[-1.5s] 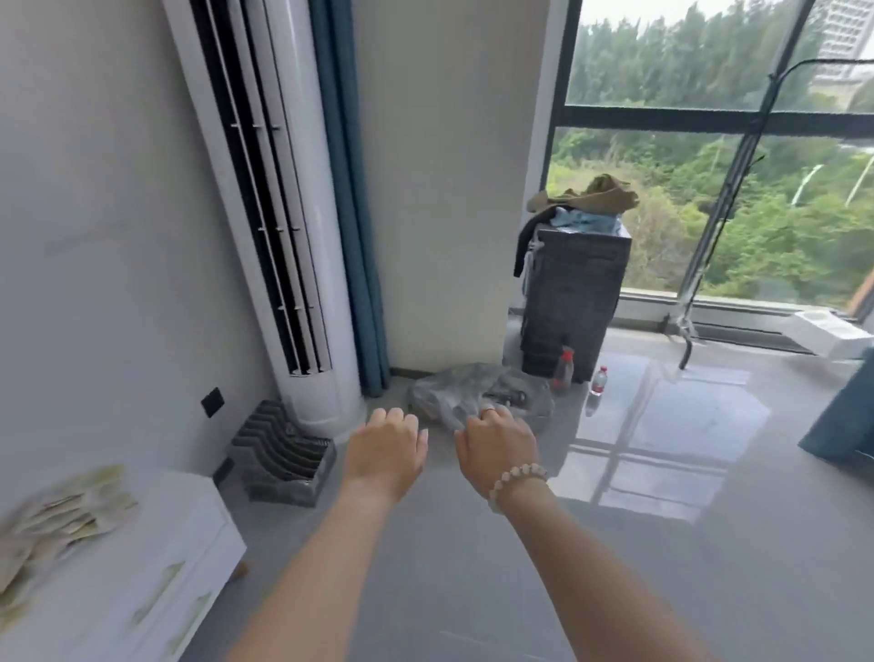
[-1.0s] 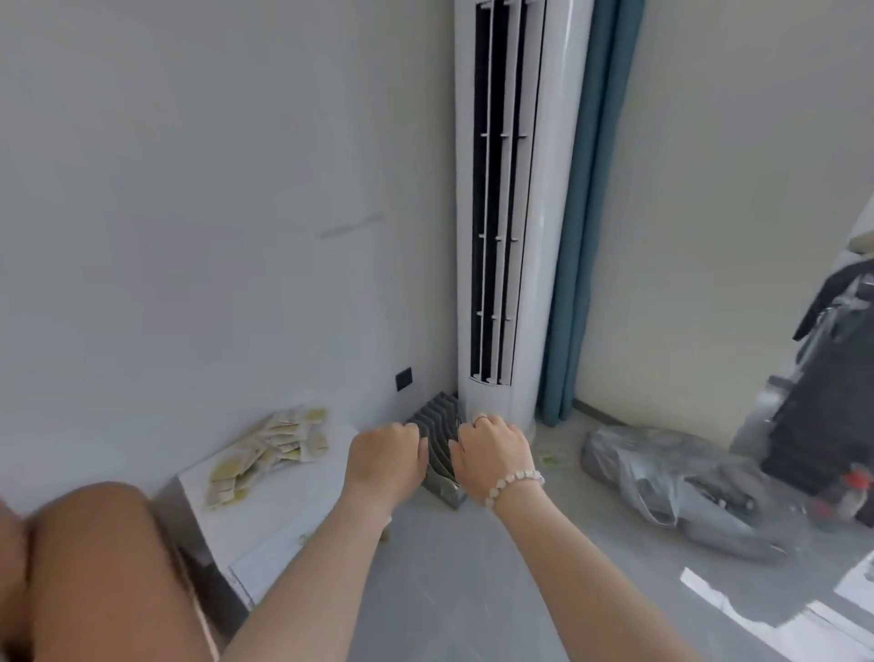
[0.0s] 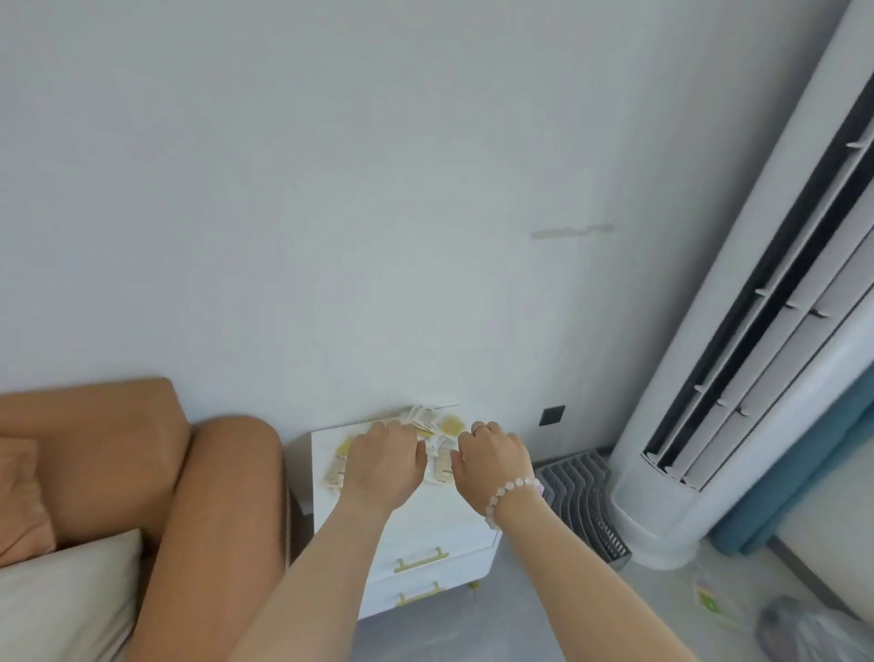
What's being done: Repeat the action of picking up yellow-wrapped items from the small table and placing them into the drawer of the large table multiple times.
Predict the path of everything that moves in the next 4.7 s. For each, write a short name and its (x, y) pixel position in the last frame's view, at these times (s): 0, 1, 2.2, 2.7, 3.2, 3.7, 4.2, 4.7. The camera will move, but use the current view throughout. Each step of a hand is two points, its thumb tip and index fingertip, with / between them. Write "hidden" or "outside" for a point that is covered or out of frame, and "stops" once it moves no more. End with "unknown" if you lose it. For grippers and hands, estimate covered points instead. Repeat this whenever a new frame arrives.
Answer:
bunch of yellow-and-white packets: hidden (361, 410) (360, 445) (358, 451) (362, 449) (368, 436) (450, 377) (579, 418)
bunch of yellow-and-white packets: hidden (441, 395) (434, 423) (441, 433) (452, 429) (479, 427) (522, 396) (623, 452)
left hand: (421, 429)/(407, 433) (369, 446)/(363, 440) (357, 477)/(355, 447) (359, 490)/(357, 466) (359, 474)/(357, 453) (353, 453)/(359, 448) (447, 373)/(439, 375) (589, 414)/(580, 419)
right hand: (455, 441)/(464, 445) (445, 419)/(451, 425) (456, 436)/(431, 420) (457, 450)/(447, 443) (453, 462)/(452, 449) (486, 448)/(501, 434) (519, 421)/(522, 418) (616, 476)/(623, 473)

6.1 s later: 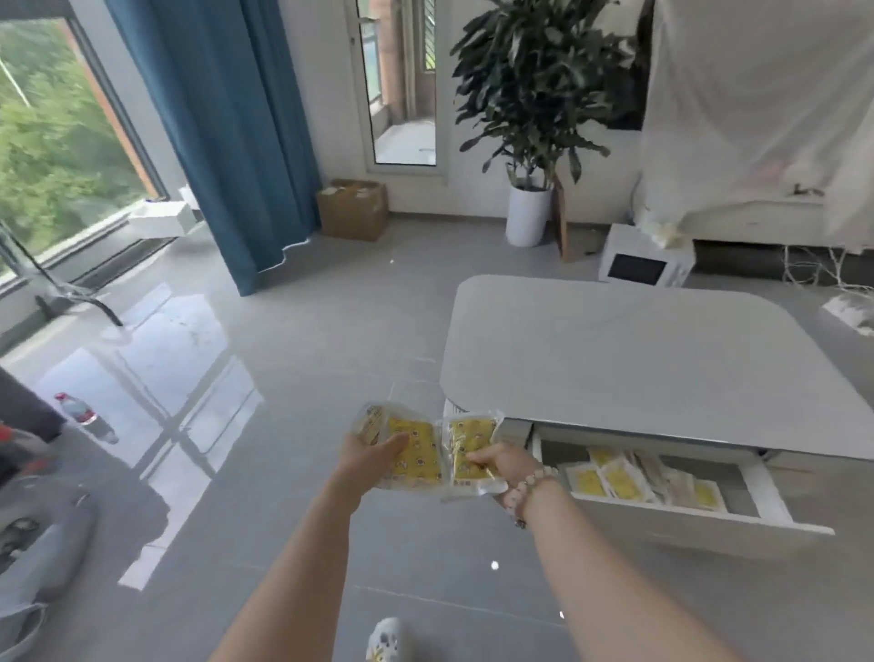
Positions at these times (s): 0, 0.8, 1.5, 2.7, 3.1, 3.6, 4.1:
bunch of yellow-and-white packets: (408, 448) (560, 366) (627, 382) (682, 475) (679, 467) (679, 467) hidden
bunch of yellow-and-white packets: (471, 448) (604, 391) (667, 408) (703, 490) (709, 475) hidden hidden
left hand: (407, 435)/(398, 439) (559, 360)/(544, 363) (629, 376)/(611, 384) (673, 477)/(672, 478) (661, 458)/(649, 465) (625, 322)/(618, 336) (531, 305)/(536, 320)
right hand: (455, 461)/(457, 464) (588, 385)/(588, 400) (656, 410)/(660, 411) (697, 487)/(701, 495) (712, 473)/(720, 477) (672, 303)/(665, 317) (555, 268)/(543, 277)

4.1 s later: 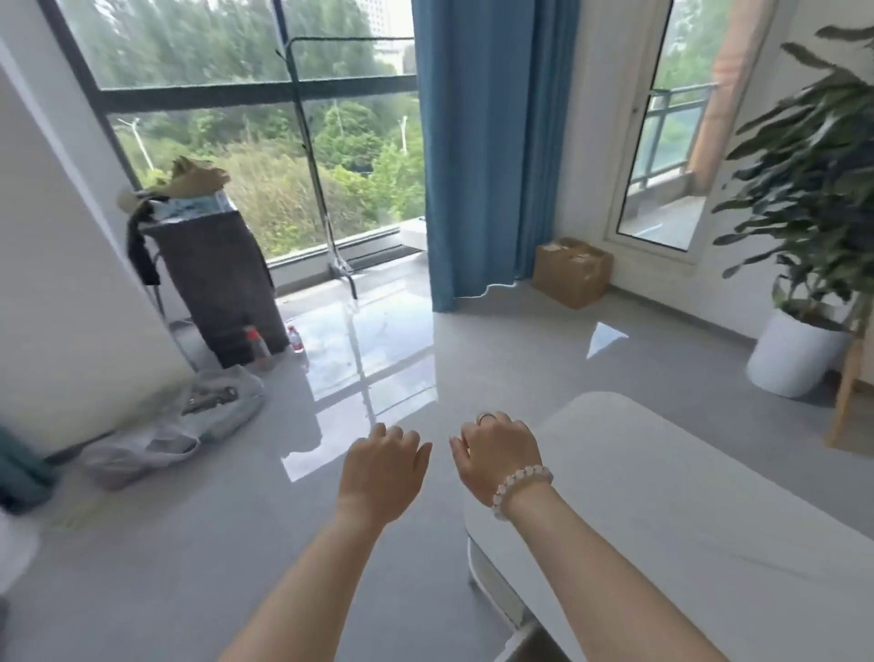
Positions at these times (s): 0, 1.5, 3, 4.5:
left hand: (422, 452)/(401, 472) outside outside outside
right hand: (451, 428)/(462, 432) outside outside outside

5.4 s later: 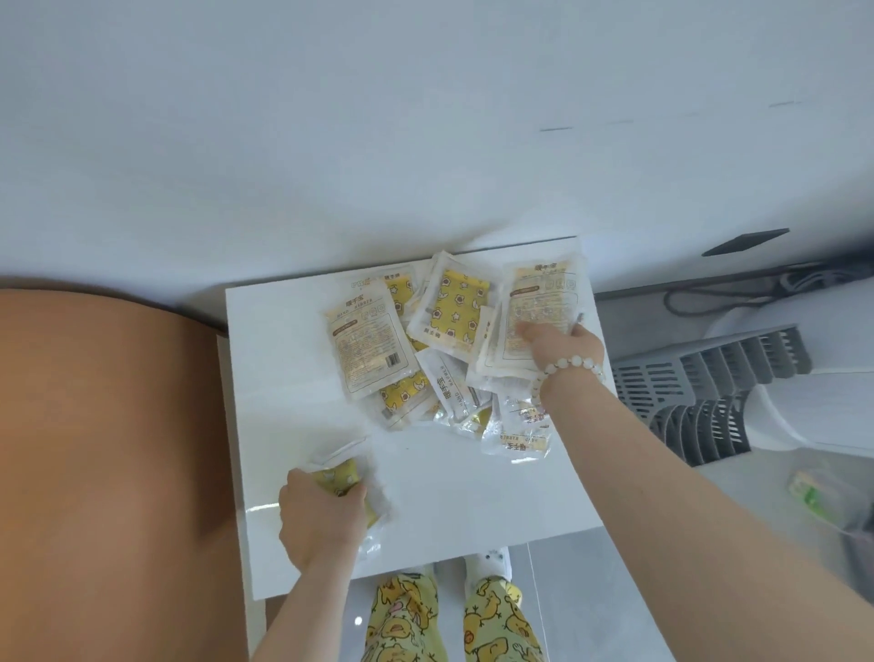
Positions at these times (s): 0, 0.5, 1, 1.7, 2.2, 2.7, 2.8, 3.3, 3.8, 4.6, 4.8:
bunch of yellow-and-white packets: (347, 489) (383, 469) (671, 479) hidden hidden hidden hidden hidden hidden hidden hidden
stack of packets with printed white backs: (533, 317) (595, 390) outside hidden hidden hidden hidden hidden hidden hidden hidden
left hand: (362, 478)/(320, 484) (396, 464)/(343, 449) (760, 506)/(640, 385) unknown
right hand: (518, 315)/(561, 317) (579, 400)/(589, 386) outside unknown

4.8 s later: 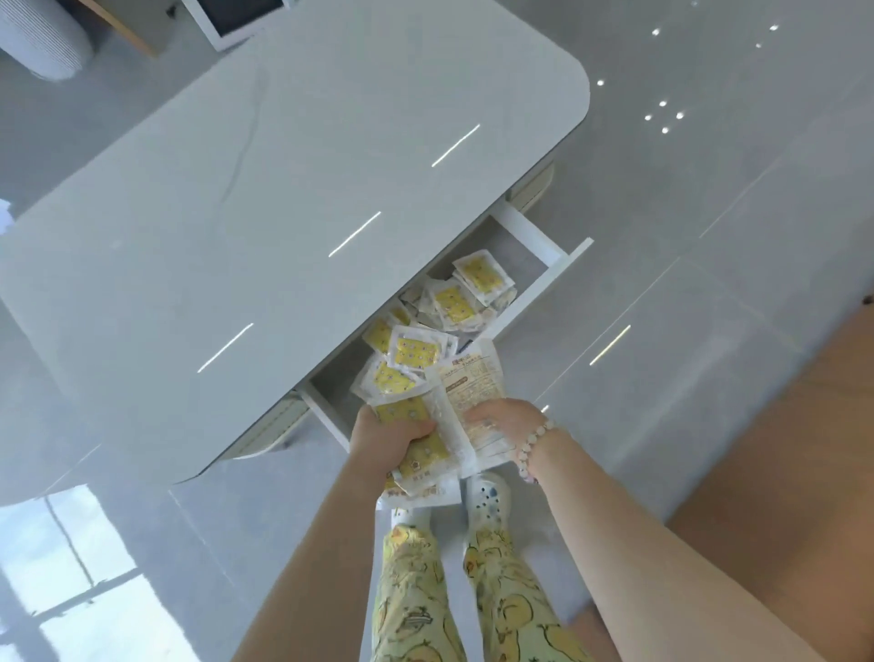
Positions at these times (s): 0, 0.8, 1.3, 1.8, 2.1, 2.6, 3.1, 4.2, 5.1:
bunch of yellow-and-white packets: (417, 444) (368, 399) (365, 403) (360, 406) (360, 406) hidden hidden hidden hidden
stack of packets with printed white backs: (474, 403) (383, 371) (370, 371) (376, 374) (376, 374) hidden hidden hidden hidden
left hand: (436, 420)/(407, 406) (374, 384)/(351, 387) (372, 391)/(335, 395) (342, 390)/(337, 392) (249, 350)/(257, 364) outside unknown
right hand: (461, 413)/(466, 412) (382, 382)/(394, 377) (378, 369)/(379, 355) (379, 359)/(378, 347) (293, 320)/(311, 309) outside unknown

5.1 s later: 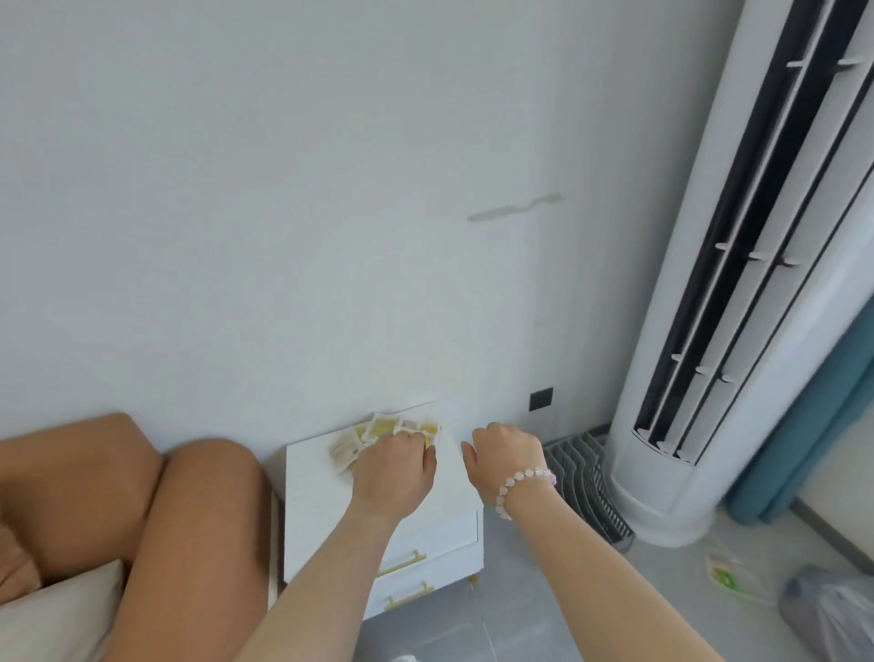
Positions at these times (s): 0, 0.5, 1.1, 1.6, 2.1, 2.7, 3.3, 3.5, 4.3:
bunch of yellow-and-white packets: (381, 427) (381, 427) (381, 427) (381, 427) (385, 427) (352, 445) (347, 441) (340, 445) (353, 400)
bunch of yellow-and-white packets: (429, 431) (429, 431) (429, 431) (414, 441) (416, 445) (423, 447) (430, 444) (432, 442) (423, 395)
left hand: (429, 435)/(417, 449) (353, 363)/(347, 378) (337, 400)/(332, 412) (353, 435)/(339, 439) (392, 428)/(342, 437) (360, 443)/(332, 465) (350, 447)/(327, 451) (346, 450)/(320, 456) (361, 401)/(349, 409)
right hand: (465, 431)/(480, 443) (384, 361)/(399, 373) (403, 395)/(417, 409) (404, 432)/(445, 436) (400, 438)/(440, 439) (407, 438)/(436, 446) (416, 435)/(437, 441) (420, 435)/(434, 440) (414, 382)/(425, 394)

